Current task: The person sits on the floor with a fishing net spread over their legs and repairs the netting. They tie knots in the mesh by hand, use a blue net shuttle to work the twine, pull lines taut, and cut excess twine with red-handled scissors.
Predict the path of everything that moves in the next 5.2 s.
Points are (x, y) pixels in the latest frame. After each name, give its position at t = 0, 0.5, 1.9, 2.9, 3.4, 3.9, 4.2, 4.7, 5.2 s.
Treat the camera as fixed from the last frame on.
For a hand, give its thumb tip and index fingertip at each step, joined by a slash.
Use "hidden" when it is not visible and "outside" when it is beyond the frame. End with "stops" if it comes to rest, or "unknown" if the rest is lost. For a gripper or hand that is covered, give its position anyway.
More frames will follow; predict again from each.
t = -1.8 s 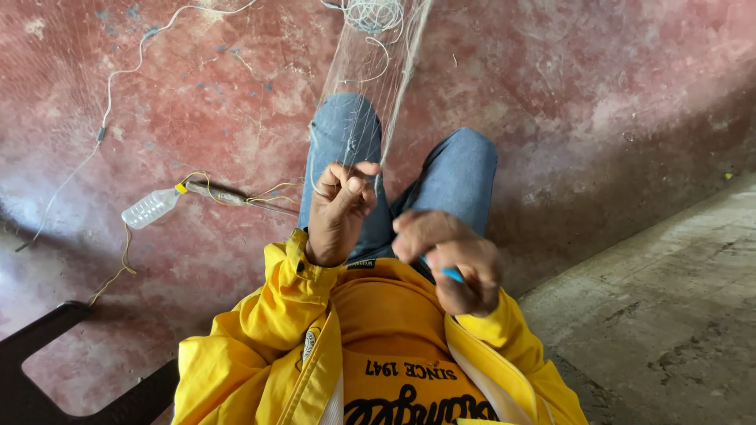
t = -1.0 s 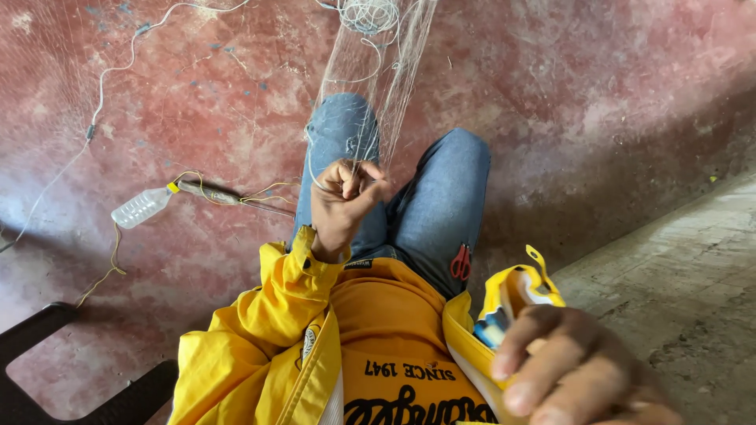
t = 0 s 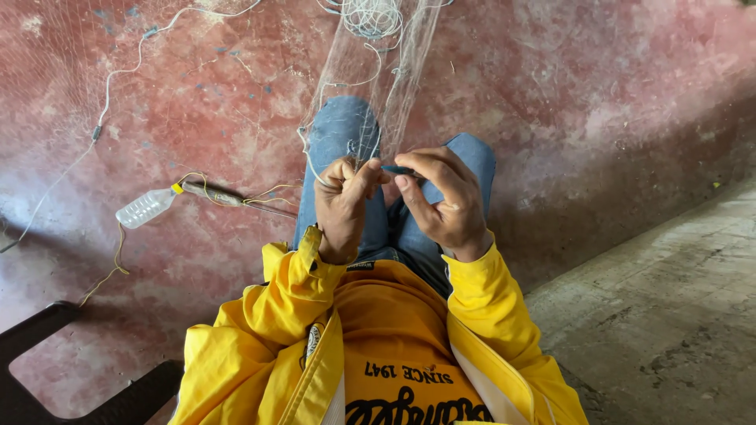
blue net shuttle: (399, 170) hidden (408, 272) (335, 210) (286, 201) (274, 196) (285, 201) (328, 222) (350, 225)
red-handled scissors: (469, 264) (469, 264) (469, 264) (465, 266) (464, 266) (465, 271) (465, 277) (463, 239) (429, 187)
translucent fishing net with white edge cord: (371, 89) (370, 84) (372, 88) (368, 87) (359, 90) (348, 78) (352, 84) (372, 97) (391, 104)
left hand: (377, 161)/(358, 198) (377, 155)/(354, 191) (378, 174)/(355, 183) (324, 171)/(332, 176) (280, 163)/(288, 175) (264, 161)/(272, 171) (278, 162)/(288, 168) (321, 186)/(327, 192) (343, 194)/(349, 200)
right hand: (401, 172)/(396, 158) (461, 211)/(448, 200) (419, 277)/(390, 270) (432, 237)/(437, 212) (462, 271)/(468, 246) (452, 286)/(478, 252) (459, 300)/(466, 295) (447, 258)/(454, 237) (424, 202)/(425, 174)

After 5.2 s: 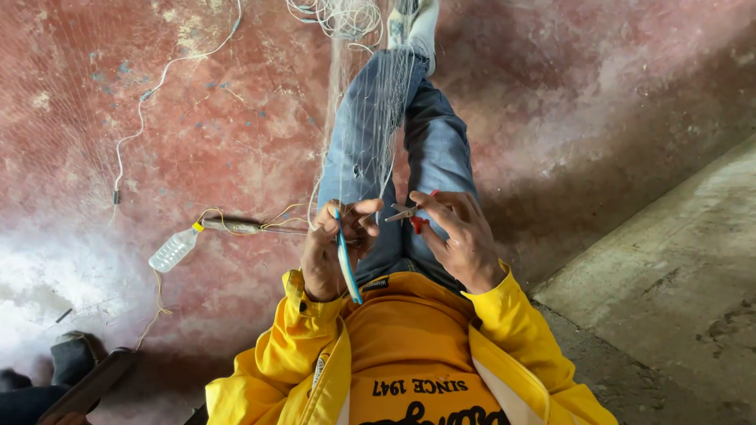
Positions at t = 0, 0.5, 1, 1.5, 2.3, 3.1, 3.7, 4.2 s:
blue net shuttle: (346, 257) (373, 250) (360, 244) (306, 215) (311, 224) (360, 220) (411, 208) (379, 160)
red-handled scissors: (412, 214) (423, 202) (420, 209) (490, 272) (472, 257) (477, 262) stops
translucent fishing net with white edge cord: (364, 128) (378, 122) (370, 120) (341, 119) (341, 122) (370, 92) (343, 69) (271, 94)
left hand: (334, 228)/(341, 232) (364, 221)/(370, 231) (347, 211)/(357, 221) (285, 193)/(297, 197) (291, 199)/(302, 204) (347, 205)/(363, 209) (276, 198)/(294, 173) (143, 229)/(165, 211)
right hand: (419, 218)/(412, 193) (430, 204)/(422, 177) (422, 226)/(419, 192) (493, 294)/(487, 264) (466, 268)/(479, 247) (364, 250)/(358, 212) (407, 224)/(401, 216) (363, 158)/(365, 166)

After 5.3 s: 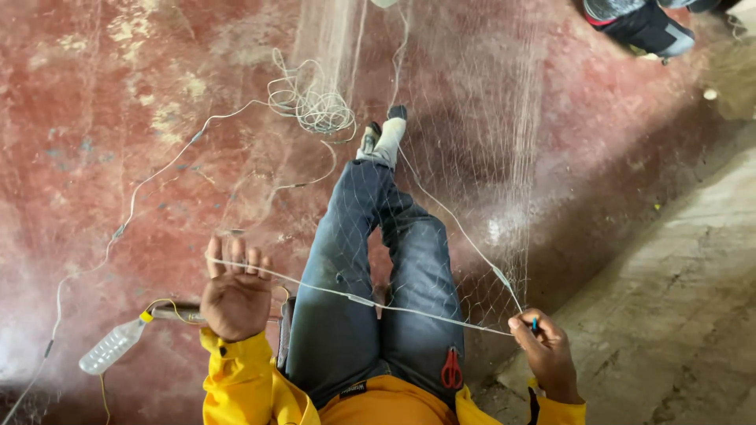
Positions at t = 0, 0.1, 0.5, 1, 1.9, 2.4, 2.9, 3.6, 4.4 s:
blue net shuttle: (535, 326) (541, 326) (539, 325) (535, 325) (546, 342) (562, 357) (604, 417) (501, 318) (481, 378)
translucent fishing net with white edge cord: (408, 201) (409, 195) (413, 216) (401, 214) (430, 209) (456, 194) (477, 199) (402, 66) (348, 45)
left hand: (227, 277)/(217, 244) (220, 276)/(223, 257) (250, 284)/(253, 279) (245, 287)/(250, 280) (259, 278)/(264, 277) (318, 307)/(330, 300) (407, 176)/(406, 183) (323, 100)/(408, 96) (316, 98)/(380, 101)
right hand: (513, 322)/(515, 335) (521, 322)/(525, 339) (523, 319)/(524, 336) (518, 318)/(517, 325) (527, 333)/(525, 338) (543, 351)/(541, 362) (580, 412)/outside (495, 313)/(502, 291) (459, 370)/(465, 366)

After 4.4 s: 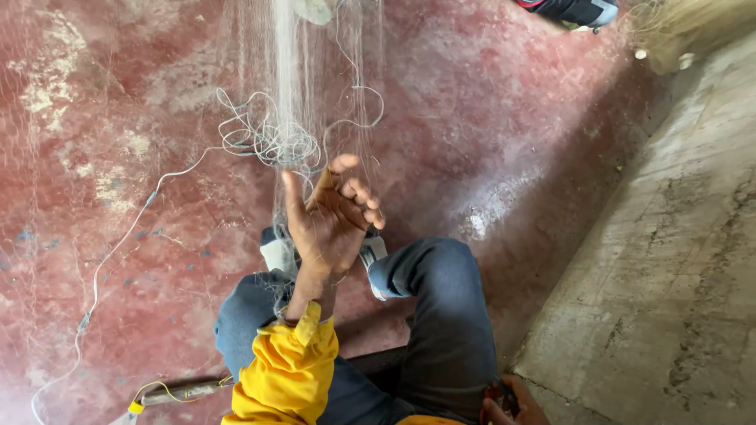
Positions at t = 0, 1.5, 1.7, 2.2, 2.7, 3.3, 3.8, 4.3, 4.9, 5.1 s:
blue net shuttle: (508, 399) (503, 421) (499, 419) (498, 412) (490, 403) (487, 390) (486, 382) hidden hidden hidden
red-handled scissors: (491, 394) (491, 415) (488, 411) (485, 413) (472, 402) (476, 392) (467, 391) (473, 387) (480, 402) (485, 390)
translucent fishing net with white edge cord: (310, 112) (287, 131) (296, 135) (302, 135) (302, 135) (303, 137) (300, 136) (298, 138) stops
left hand: (285, 174)/(356, 163) (293, 187)/(294, 186) (301, 185)/(306, 183) (314, 183)/(317, 181) (300, 179)/(301, 182) (304, 177)/(302, 179) (301, 179)/(300, 178) (303, 179)/(302, 176) stops
right hand: (485, 396)/(489, 389) (489, 424)/(495, 412) (482, 423)/(492, 407) (475, 422)/(494, 403) (472, 411)/(478, 396) (481, 407)/(476, 385) (473, 385)/(477, 388) (468, 361)/(471, 368) (480, 373)/(486, 380) (483, 377)/(489, 380)

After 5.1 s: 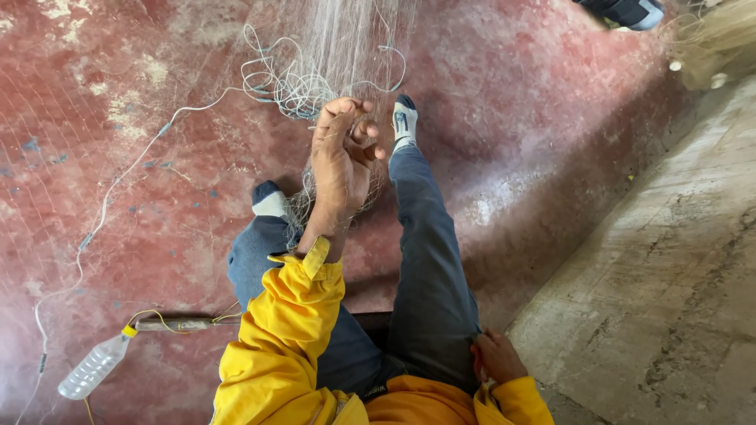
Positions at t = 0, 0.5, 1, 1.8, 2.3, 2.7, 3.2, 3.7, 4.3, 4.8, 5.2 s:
blue net shuttle: hidden (486, 357) (483, 357) (483, 375) (468, 353) (482, 386) (488, 389) (494, 392) (485, 396) (506, 400) (501, 397)
red-handled scissors: (476, 358) (475, 356) (474, 353) (469, 368) (462, 351) (473, 375) (477, 358) (487, 366) (484, 342) (491, 392) (474, 358)
translucent fishing net with white edge cord: (347, 65) (340, 65) (340, 71) (333, 72) (346, 87) (372, 119) (400, 147) (402, 144) (404, 145) (397, 143) (397, 144)
left hand: (350, 110)/(353, 108) (344, 108)/(349, 106) (348, 108)/(350, 108) (345, 108)/(349, 108) (347, 115)/(352, 110) (352, 164)/(359, 163) (375, 182)/(382, 183) (375, 180)/(382, 182) (376, 203)/(381, 203) (370, 197)/(378, 198) (365, 195)/(374, 191)
right hand: (474, 347)/(480, 350) (472, 353)/(478, 348) (476, 366)/(475, 347) (463, 377)/(473, 370) (464, 359)/(465, 333) (476, 378)/(472, 354) (467, 359)/(478, 349) (482, 388)/(477, 379) (469, 393)/(459, 372) (483, 410)/(481, 403) (472, 376)/(462, 360)

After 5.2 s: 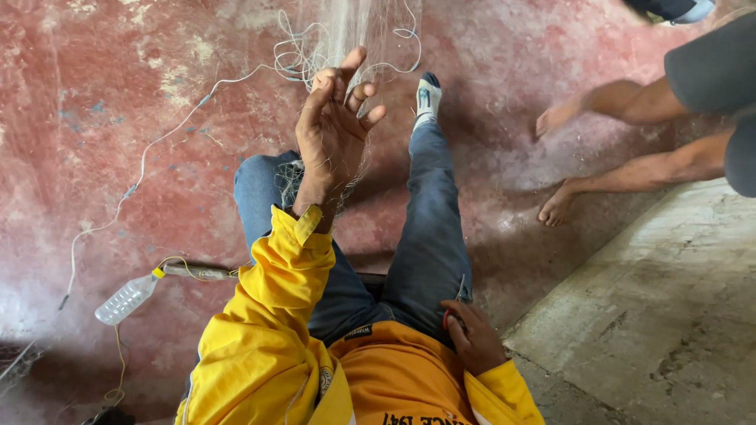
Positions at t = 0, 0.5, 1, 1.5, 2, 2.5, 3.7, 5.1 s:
blue net shuttle: (475, 336) (473, 338) (472, 341) (477, 351) (453, 164) (424, 89) (423, 106) (426, 122)
red-handled scissors: (455, 303) (455, 311) (461, 328) (464, 347) (439, 167) (405, 90) (409, 99) (405, 116)
translucent fishing net with white edge cord: (354, 35) (343, 34) (334, 30) (322, 19) (310, 5) (350, 28) (364, 33) (358, 34)
left hand: (328, 83)/(336, 82) (329, 80)/(335, 82) (328, 74)/(336, 77) (323, 73)/(333, 80) (316, 78)/(326, 84) (339, 94)/(346, 103) (359, 95)/(366, 106) (364, 90)/(344, 94)
right hand: (450, 318)/(443, 304) (445, 326)/(462, 304) (457, 343)/(464, 327) (464, 352)/(464, 335) (419, 178)/(438, 159) (404, 91)/(407, 55) (411, 103)/(411, 77) (398, 128)/(399, 108)

